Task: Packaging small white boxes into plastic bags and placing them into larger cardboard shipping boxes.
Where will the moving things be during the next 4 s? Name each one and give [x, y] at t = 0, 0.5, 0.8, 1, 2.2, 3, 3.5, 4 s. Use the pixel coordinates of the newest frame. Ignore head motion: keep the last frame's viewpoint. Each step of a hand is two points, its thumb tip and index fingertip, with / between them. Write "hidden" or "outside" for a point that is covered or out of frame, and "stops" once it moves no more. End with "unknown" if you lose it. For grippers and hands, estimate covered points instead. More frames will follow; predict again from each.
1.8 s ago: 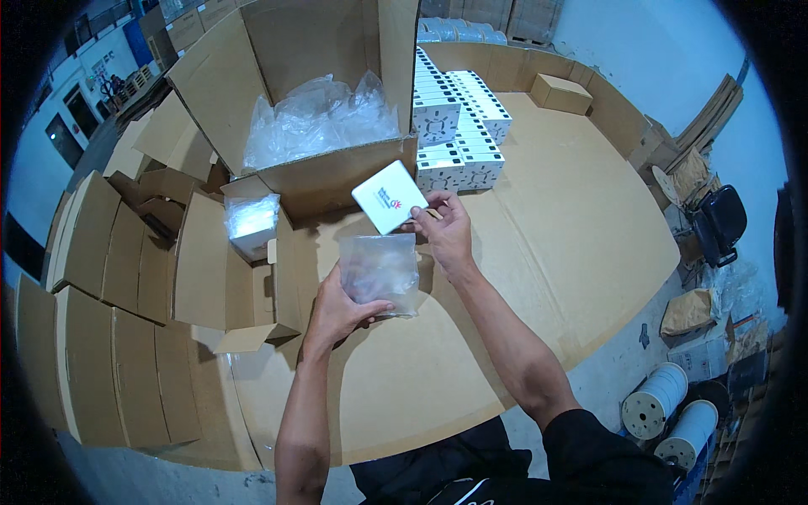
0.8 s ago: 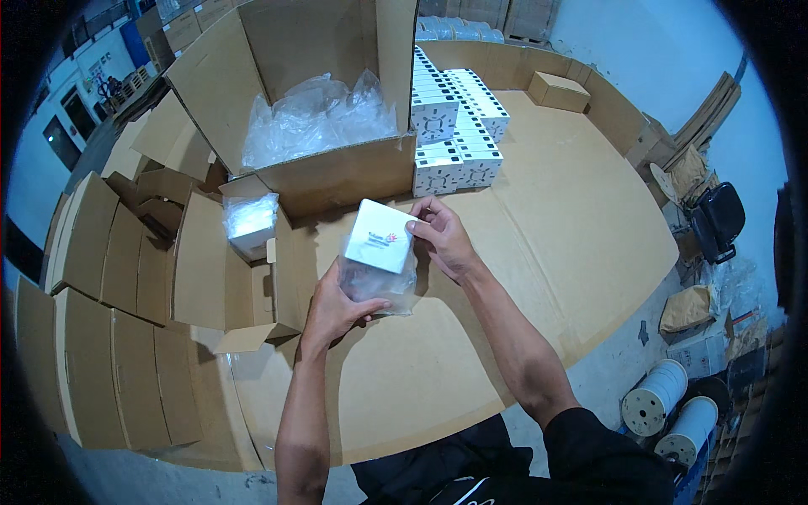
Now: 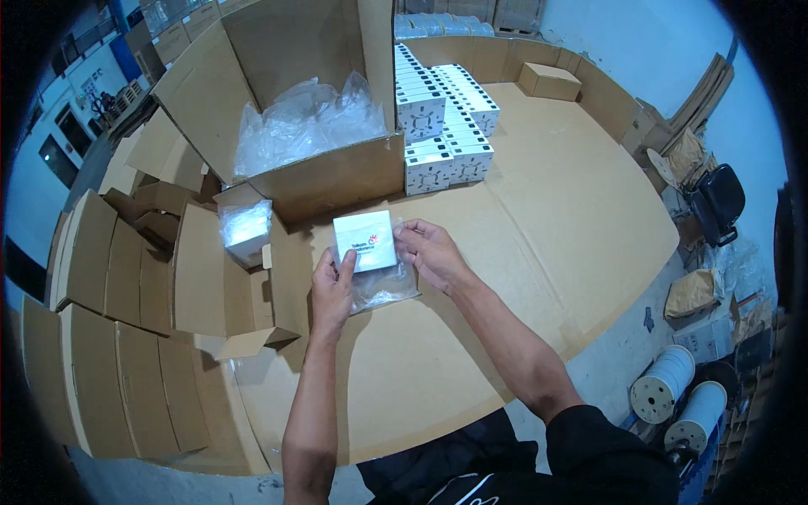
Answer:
small white box with logo: [365, 241] [373, 254] stops
clear plastic bag: [381, 275] [374, 251] [371, 244] [372, 244] [371, 251] stops
left hand: [351, 250]/[357, 249] [331, 238]/[351, 232] [322, 239]/[345, 230] [323, 241]/[346, 233] [344, 245]/[345, 247] [341, 243]/[334, 255] [342, 242]/[333, 248] [372, 257]/[362, 237]
right hand: [396, 232]/[394, 228] [404, 220]/[403, 217] [408, 215]/[406, 211] [407, 215]/[404, 210] [390, 237]/[394, 243] [403, 232]/[397, 219] [390, 252]/[379, 235] [387, 250]/[380, 235]

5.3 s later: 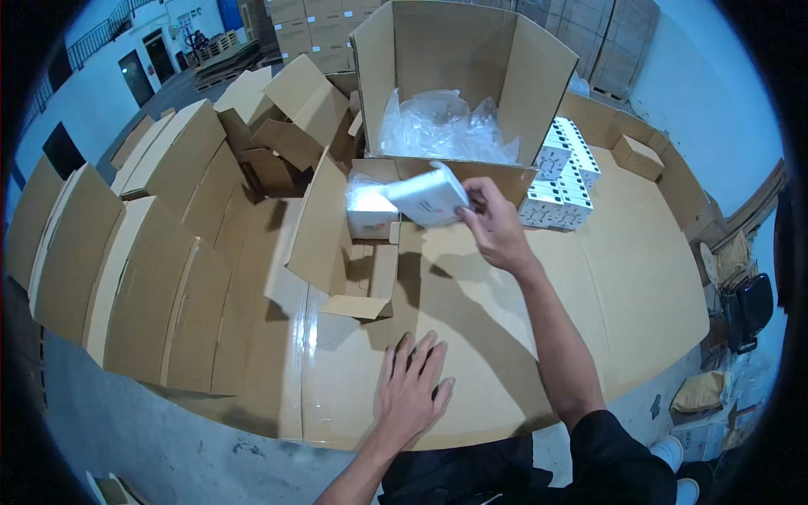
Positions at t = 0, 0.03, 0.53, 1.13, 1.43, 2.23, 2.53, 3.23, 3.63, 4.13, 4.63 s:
small white box with logo: [428, 199] [417, 195] [376, 201] [367, 217] [376, 225] stops
clear plastic bag: [427, 196] [416, 192] [375, 197] [365, 212] [374, 220] stops
small white box with logo: hidden hidden hidden hidden hidden hidden hidden [582, 191] [600, 226] [511, 245] [483, 230]
right hand: [461, 210]/[462, 192] [452, 206]/[454, 189] [409, 204]/[410, 189] [390, 217]/[385, 205] [391, 225]/[390, 217] [599, 210]/[598, 201] [586, 193]/[592, 170] [588, 195]/[585, 181] [605, 238]/[605, 224] [516, 259]/[516, 240] [496, 255]/[503, 238]

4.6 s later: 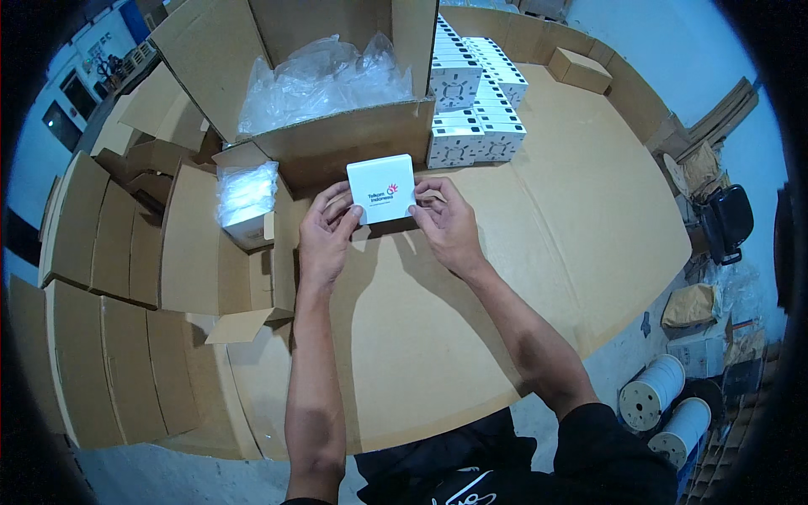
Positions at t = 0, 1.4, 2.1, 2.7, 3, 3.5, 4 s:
clear plastic bag: hidden hidden [306, 77] [342, 11] [382, 159] [391, 238] [399, 240]
left hand: [357, 203]/[350, 189] [280, 44]/[290, 34] [295, 72]/[290, 69] outside [335, 131]/[338, 138] [373, 243]/[367, 244] [374, 266]/[370, 260]
right hand: [409, 213]/[414, 190] [441, 224]/[436, 200] [438, 224]/[435, 204] [454, 205]/[455, 187] [467, 199]/[453, 193] [420, 227]/[419, 231] [432, 218]/[430, 221]

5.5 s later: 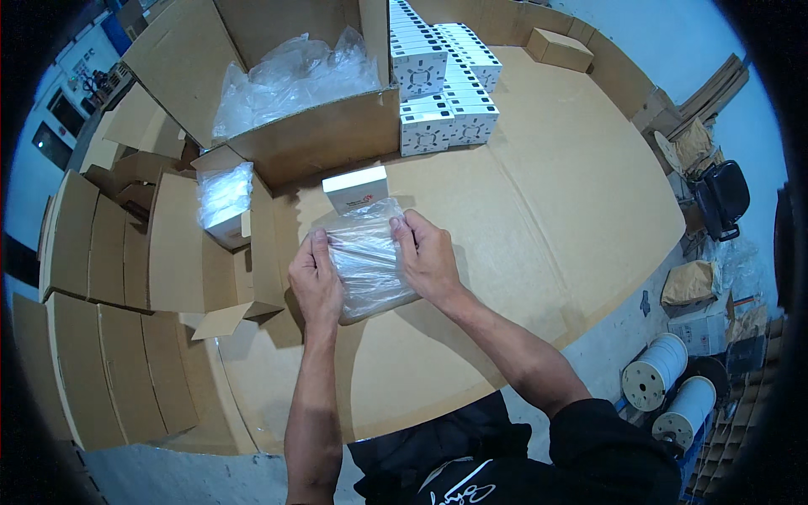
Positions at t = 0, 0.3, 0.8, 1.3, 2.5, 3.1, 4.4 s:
clear plastic bag: [366, 259] [360, 255] [369, 237] [389, 246] [366, 254] [384, 263] [383, 274]
left hand: [319, 230]/[333, 246] [310, 231]/[325, 243] [345, 242]/[345, 245] [359, 247]/[358, 251] [346, 241]/[336, 230] [383, 264]/[367, 242] [391, 266]/[371, 249]
right hand: [395, 221]/[400, 235] [384, 233]/[394, 242] [403, 214]/[409, 228] [436, 188]/[416, 195] [398, 217]/[399, 236] [397, 235]/[393, 206] [383, 249]/[383, 242]

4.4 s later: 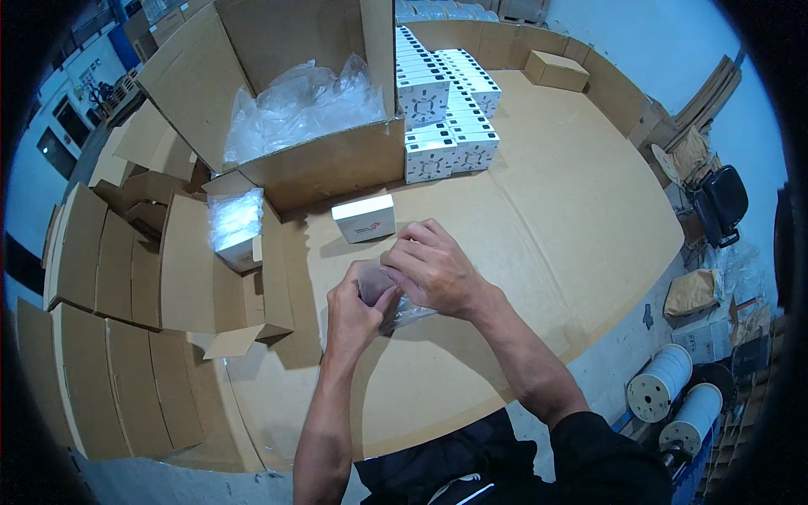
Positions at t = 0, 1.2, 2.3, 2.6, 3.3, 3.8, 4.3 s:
small white box with logo: [365, 218] [365, 218] [365, 218] [365, 218] [364, 216] [390, 181] [383, 209]
clear plastic bag: [390, 297] [397, 279] [396, 281] [388, 275] [374, 267] stops
left hand: [398, 290]/[378, 273] [400, 307]/[375, 266] [406, 314]/[383, 267] [403, 311]/[381, 271] [390, 303]/[360, 263] [389, 306]/[363, 263] [384, 302]/[355, 262]
right hand: [390, 273]/[391, 267] [412, 233]/[382, 238] [384, 259]/[365, 228] [398, 231]/[380, 195] [395, 220]/[382, 200] [422, 197]/[431, 184] [415, 205]/[423, 193]

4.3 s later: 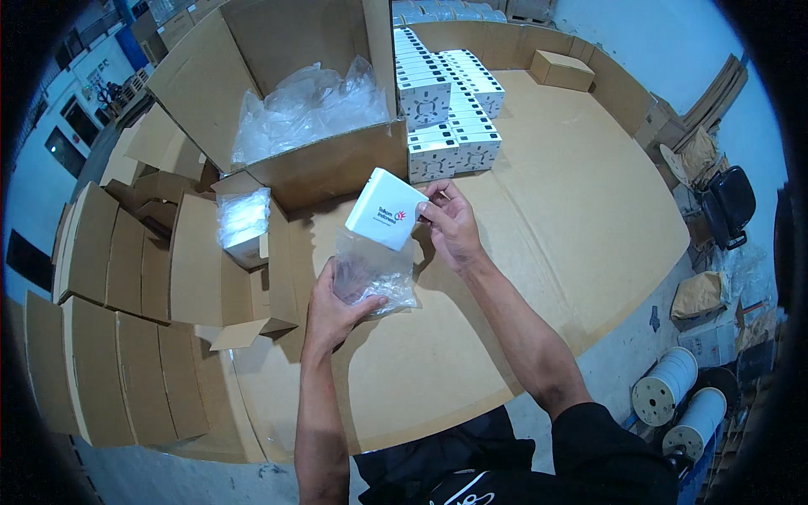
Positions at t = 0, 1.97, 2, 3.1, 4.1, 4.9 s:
small white box with logo: [386, 210] [375, 258] stops
clear plastic bag: [376, 270] [373, 252] stops
left hand: [387, 300]/[360, 260] [329, 236]/[347, 229] [329, 235]/[348, 228] [359, 254]/[361, 246] [350, 239]/[339, 247] [349, 240]/[336, 244]
right hand: [418, 206]/[426, 193] [405, 219]/[401, 216] [406, 219]/[402, 216] [393, 250]/[387, 243] [403, 244]/[393, 230] [395, 248]/[385, 232]

